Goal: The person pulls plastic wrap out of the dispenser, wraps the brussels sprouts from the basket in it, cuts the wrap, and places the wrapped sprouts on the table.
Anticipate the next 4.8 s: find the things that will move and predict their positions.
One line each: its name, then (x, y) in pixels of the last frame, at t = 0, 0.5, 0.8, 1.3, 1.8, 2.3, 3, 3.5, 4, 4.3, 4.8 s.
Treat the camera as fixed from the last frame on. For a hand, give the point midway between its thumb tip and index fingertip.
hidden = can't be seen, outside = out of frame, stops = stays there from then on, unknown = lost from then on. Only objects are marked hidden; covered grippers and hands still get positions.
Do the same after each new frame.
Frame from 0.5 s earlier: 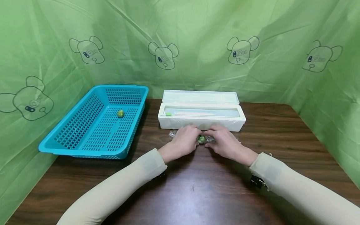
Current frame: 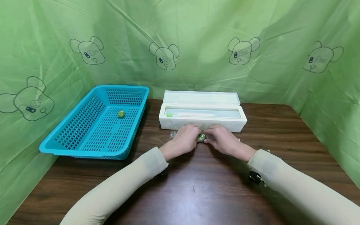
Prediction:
left hand: (197, 139) (183, 127) (170, 121) (178, 118) (172, 113) (169, 115) (171, 141) (171, 142) (168, 142) (168, 142) (194, 145)
right hand: (203, 139) (203, 139) (204, 139) (203, 139) (203, 139) (203, 139) (203, 142) (203, 142) (205, 142) (210, 143) (219, 144)

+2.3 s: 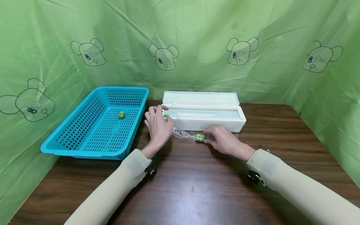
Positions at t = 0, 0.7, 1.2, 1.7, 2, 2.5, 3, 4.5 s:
left hand: (168, 116) (170, 141) (170, 142) (167, 142) (168, 142) (193, 145) (199, 140) (168, 116)
right hand: (202, 139) (202, 142) (202, 142) (204, 142) (209, 143) (218, 144) (202, 140) (165, 116)

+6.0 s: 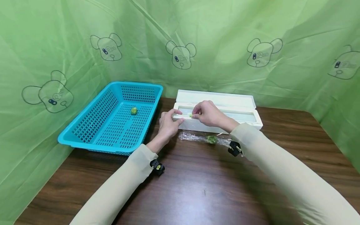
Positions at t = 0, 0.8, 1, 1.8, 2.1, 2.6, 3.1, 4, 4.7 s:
clear plastic wrap sheet: (210, 137) (210, 137) (210, 137) (210, 137) (210, 137) (210, 137) (222, 138) stops
green slide cutter tab: (191, 116) (223, 118) (233, 120) (248, 121) (255, 122) (260, 121) stops
left hand: (182, 117) (181, 116) (181, 117) (181, 117) (181, 117) (181, 117) (175, 114) (185, 123) (185, 122)
right hand: (191, 117) (224, 119) (235, 120) (251, 122) (258, 123) (264, 121) (257, 131) (251, 133) (250, 129)

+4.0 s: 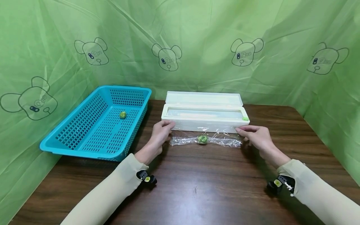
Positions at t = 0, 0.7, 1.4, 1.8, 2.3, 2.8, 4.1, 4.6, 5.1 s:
clear plastic wrap sheet: (205, 137) (205, 137) (205, 138) (205, 139) (205, 141) (204, 142) (205, 141) (205, 142) (204, 146)
left hand: (173, 123) (174, 123) (172, 124) (173, 125) (173, 133) (174, 136) (201, 141) (200, 146) (198, 149)
right hand: (238, 130) (236, 127) (240, 131) (240, 134) (239, 139) (237, 143) (209, 142) (209, 144) (209, 151)

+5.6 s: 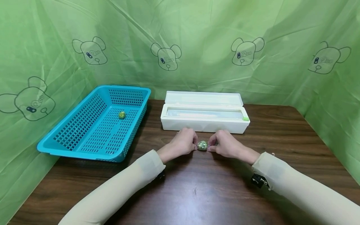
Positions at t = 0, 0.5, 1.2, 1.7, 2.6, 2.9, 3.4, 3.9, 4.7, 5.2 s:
green brussels sprout: (202, 146) (201, 148) (202, 149) (202, 151) (201, 152) stops
clear plastic wrap sheet: (202, 146) (201, 149) (207, 160) (203, 160) (200, 147) (201, 147) (200, 149) (196, 148) (201, 148) (201, 152)
left hand: (196, 150) (194, 146) (203, 146) (201, 149) (200, 153) (198, 150) (200, 152) (201, 158) (201, 155) (198, 149)
right hand: (207, 150) (206, 156) (210, 162) (204, 166) (201, 147) (201, 148) (201, 150) (199, 145) (202, 141) (201, 151)

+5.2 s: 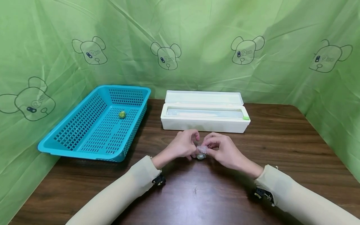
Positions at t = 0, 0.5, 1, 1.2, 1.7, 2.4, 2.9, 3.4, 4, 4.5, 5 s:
left hand: (198, 149) (199, 153) (200, 154) (201, 153) (202, 156) (199, 152) (205, 154) (203, 154) stops
right hand: (201, 151) (202, 152) (205, 159) (206, 161) (203, 164) (204, 154) (204, 152) (202, 154) stops

